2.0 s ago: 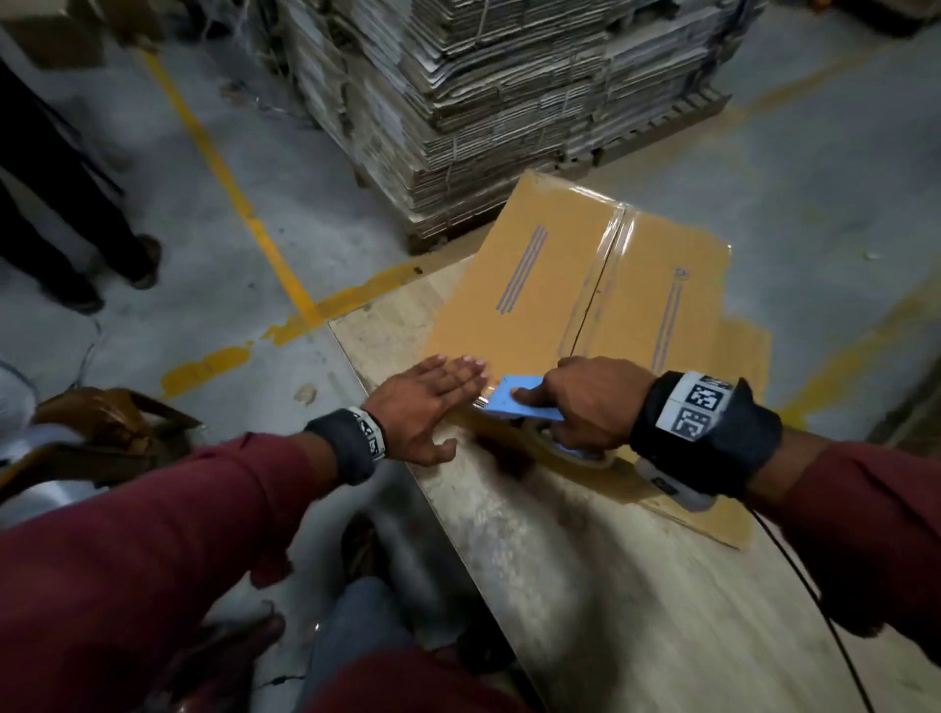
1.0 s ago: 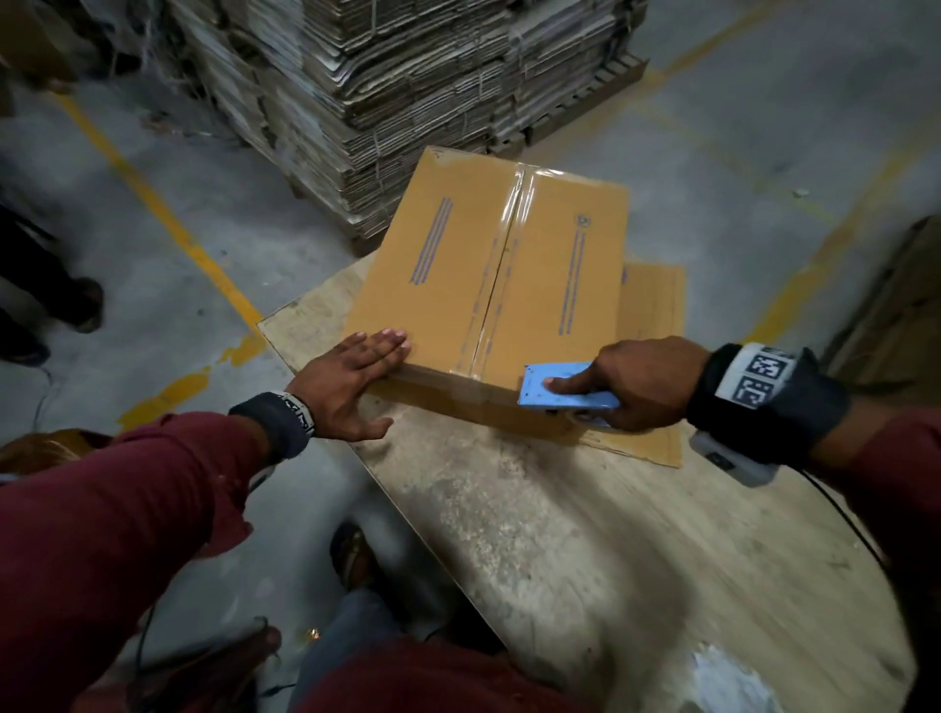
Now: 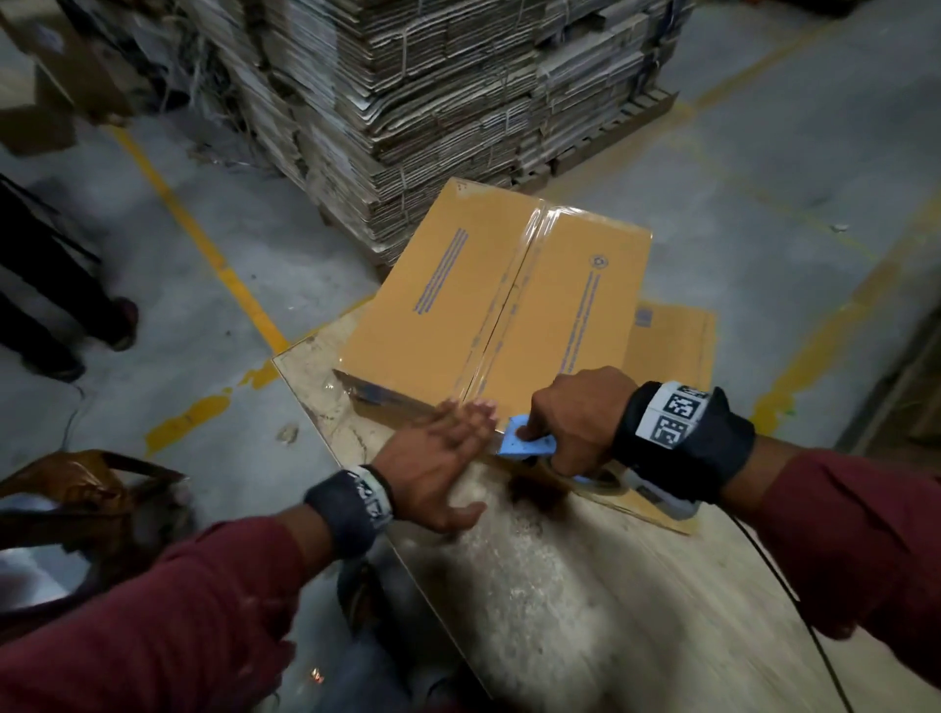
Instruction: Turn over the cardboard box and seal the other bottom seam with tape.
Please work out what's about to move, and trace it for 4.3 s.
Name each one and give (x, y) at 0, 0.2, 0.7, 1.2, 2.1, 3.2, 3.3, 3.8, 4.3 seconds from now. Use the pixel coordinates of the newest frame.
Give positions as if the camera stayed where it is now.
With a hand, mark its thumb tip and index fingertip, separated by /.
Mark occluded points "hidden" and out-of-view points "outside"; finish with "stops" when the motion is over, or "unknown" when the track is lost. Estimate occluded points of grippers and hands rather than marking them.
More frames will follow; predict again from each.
blue tape dispenser: (537, 442) (540, 444) (699, 479) (685, 502) (632, 488) (636, 526) (684, 502) (666, 517) (666, 517)
left hand: (481, 504)/(488, 417) (492, 501)/(498, 420) (488, 500)/(501, 419) (490, 506)/(504, 422) (504, 503)/(507, 424) (602, 452)/(619, 450) (587, 441)/(615, 452) (553, 442)/(617, 453) (548, 444)/(614, 454)
right hand: (551, 456)/(515, 426) (556, 456)/(517, 427) (718, 506)/(653, 458) (720, 529)/(662, 482) (684, 506)/(634, 473) (645, 540)/(636, 509) (641, 537)/(627, 493) (520, 481)/(595, 475) (557, 467)/(591, 482)

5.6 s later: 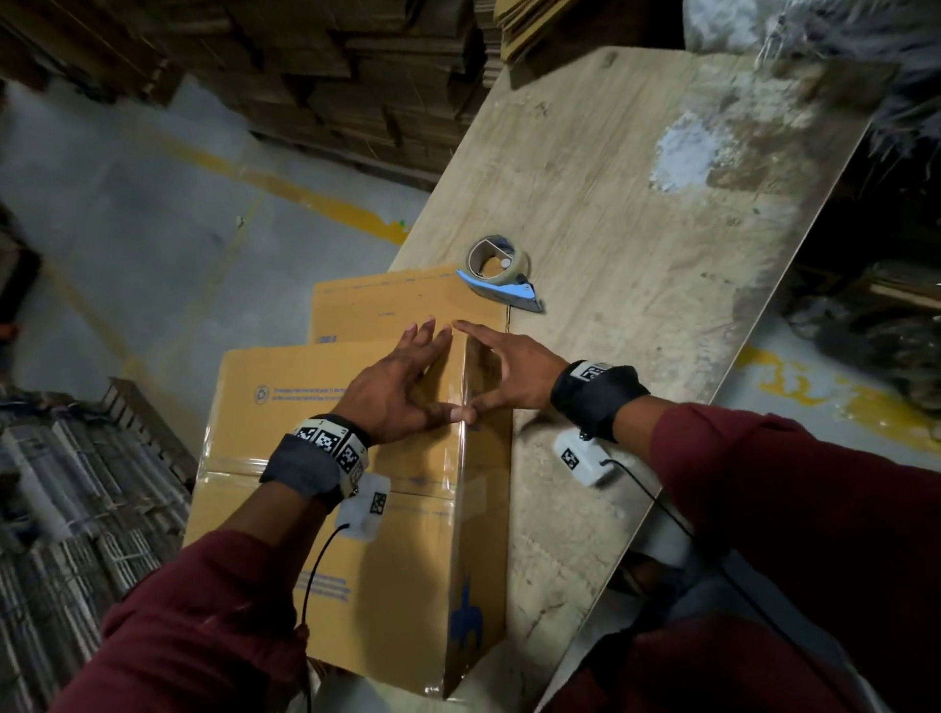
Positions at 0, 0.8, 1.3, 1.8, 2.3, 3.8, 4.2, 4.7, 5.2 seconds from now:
left hand: (466, 413)/(445, 323) (442, 460)/(388, 399) (369, 587)/(365, 558) (415, 672)/(378, 593) (430, 675)/(379, 594) (407, 685)/(370, 614) (406, 523)/(390, 485) (460, 399)/(445, 373) (465, 345)/(420, 342)
right hand: (461, 413)/(456, 320) (476, 466)/(430, 365) (457, 558)/(400, 486) (437, 621)/(381, 559) (449, 632)/(368, 584) (410, 658)/(366, 612) (463, 406)/(456, 366) (476, 381)/(466, 373) (497, 340)/(488, 318)

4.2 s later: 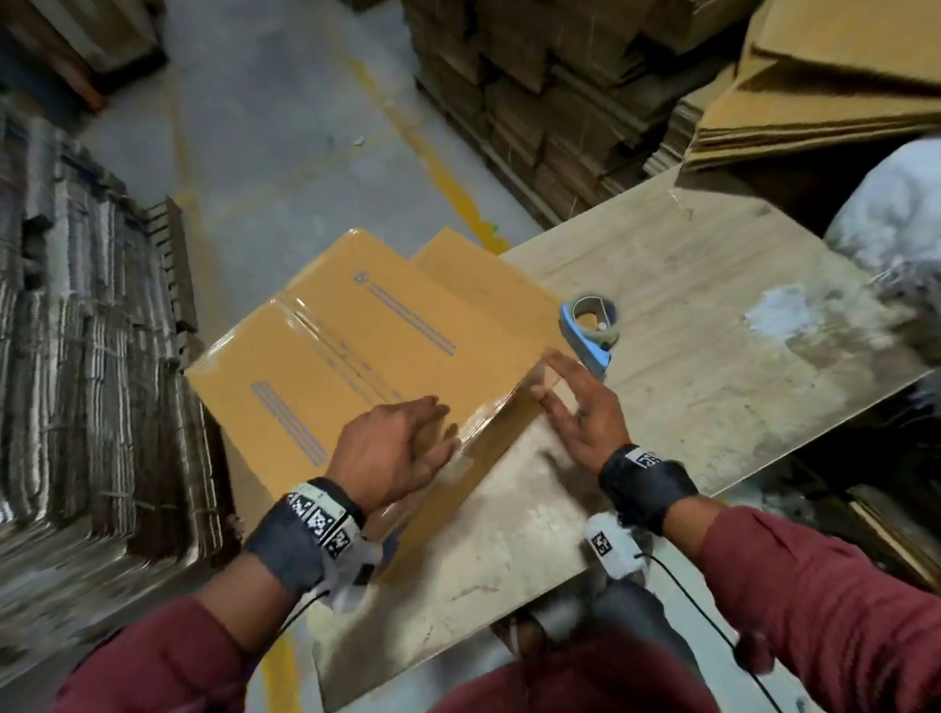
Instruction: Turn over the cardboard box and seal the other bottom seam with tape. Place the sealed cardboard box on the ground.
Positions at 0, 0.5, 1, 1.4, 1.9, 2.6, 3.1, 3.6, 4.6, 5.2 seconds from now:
brown cardboard box: (368, 390) (368, 390) (368, 390) (368, 390) (361, 365) (290, 175) (352, 345) (346, 359) (379, 380) (408, 354)
blue tape dispenser: (588, 332) (588, 332) (592, 309) (631, 290) (639, 295) stops
left hand: (457, 441)/(448, 410) (530, 382)/(523, 358) (559, 345)/(520, 323) (538, 366)/(527, 350) (501, 323)/(483, 306) (301, 236)/(265, 233) (201, 466)/(110, 542) (318, 427)/(330, 446) (448, 481)/(412, 463) (419, 475)/(408, 481)
right hand: (536, 386)/(544, 356) (539, 378)/(534, 368) (570, 359)/(568, 340) (629, 322)/(618, 311) (548, 317)/(540, 361) (249, 68)/(256, 43) (389, 439)/(383, 438) (377, 397)/(330, 329) (430, 420)/(453, 400) (549, 346)/(510, 307)

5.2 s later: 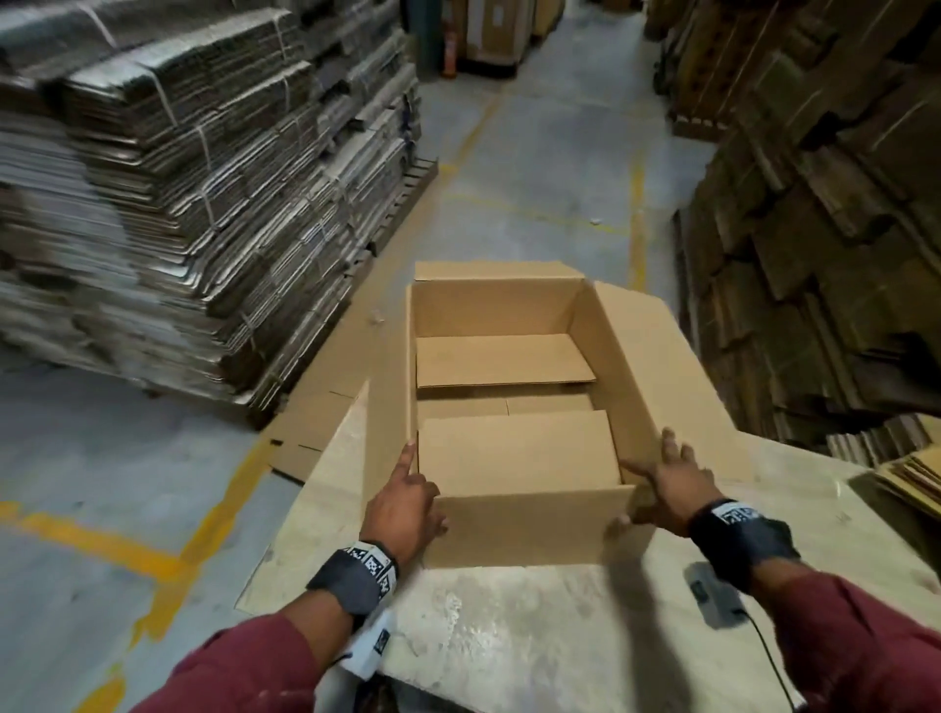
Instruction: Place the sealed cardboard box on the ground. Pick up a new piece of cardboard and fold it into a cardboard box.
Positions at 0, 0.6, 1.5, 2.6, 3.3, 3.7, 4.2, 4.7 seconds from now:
brown cardboard box: (515, 419) (396, 290) (304, 305) (358, 370) (419, 341) stops
left hand: (448, 515)/(436, 510) (288, 325)/(289, 305) (246, 330)/(244, 322) (272, 389)/(269, 383) (267, 372)/(262, 372) (390, 385)/(393, 381) (685, 407)/(687, 411) outside
right hand: (626, 517)/(620, 458) (462, 326)/(482, 309) (355, 310)/(366, 301) (352, 415)/(352, 413) (323, 360)/(310, 356) (513, 408)/(501, 407) (876, 516)/(869, 521) outside

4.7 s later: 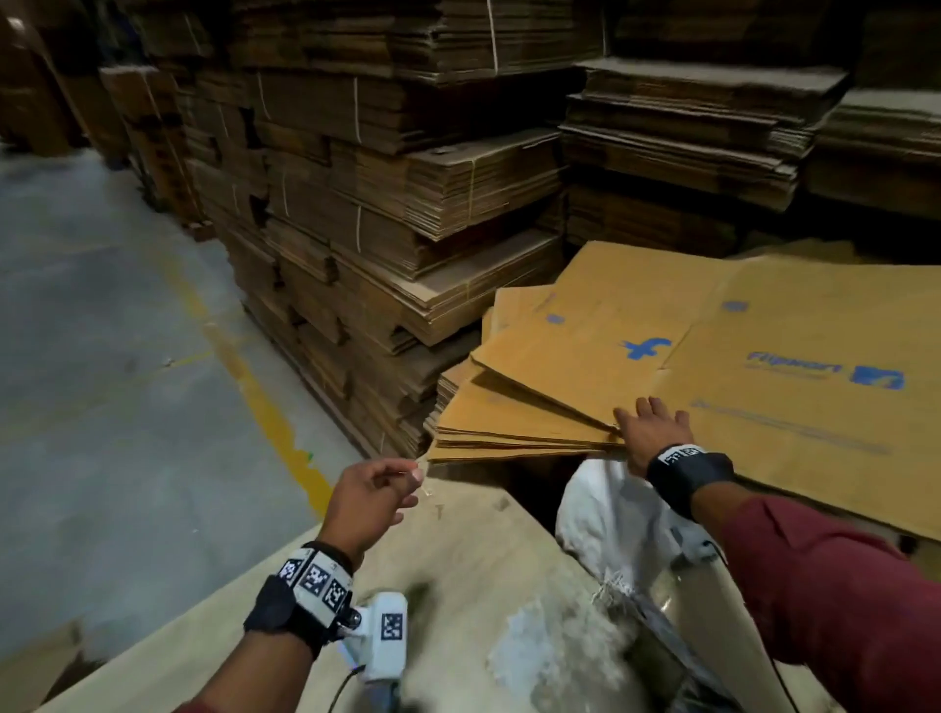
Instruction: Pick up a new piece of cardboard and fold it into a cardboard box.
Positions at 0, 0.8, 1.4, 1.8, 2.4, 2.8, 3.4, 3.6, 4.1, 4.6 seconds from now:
brown cardboard box with blue logo: (720, 360) (563, 372) outside hidden hidden outside hidden hidden hidden hidden
left hand: (419, 473)/(418, 472) (338, 448)/(343, 455) outside unknown
right hand: (639, 451)/(623, 415) (491, 328)/(466, 316) outside unknown

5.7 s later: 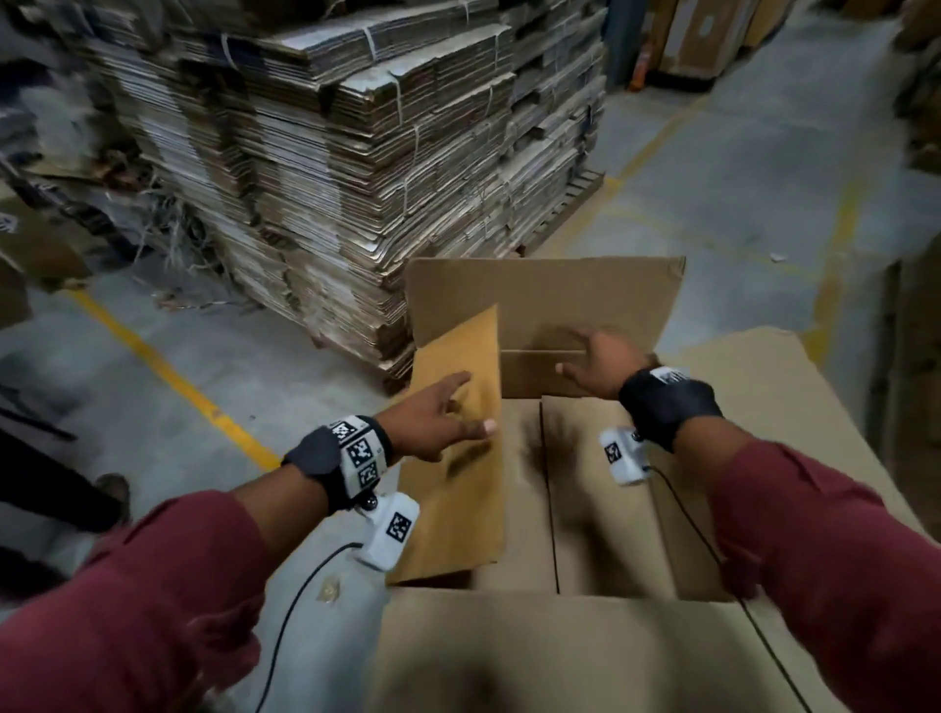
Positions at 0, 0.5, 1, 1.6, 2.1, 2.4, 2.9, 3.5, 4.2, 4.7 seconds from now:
brown cardboard box with blue logo: (566, 492) (600, 500) (562, 468) (550, 551) (599, 591) (624, 577) (542, 465) (547, 467) (640, 491) (673, 503)
left hand: (495, 424)/(469, 369) (621, 374)/(604, 279) (543, 313)/(540, 262) (590, 532)/(555, 460) (667, 686)/(620, 586) outside/(657, 589) (558, 510)/(552, 426) (561, 524)/(540, 434) (749, 630)/(703, 482) (757, 631)/(755, 477)
right hand: (560, 366)/(564, 324) (813, 439)/(882, 428) (612, 491)/(633, 470) outside/(635, 678) outside (746, 619)/(702, 551) (633, 494)/(629, 434) (660, 532)/(706, 435) (794, 556)/(843, 511) outside/(887, 631)

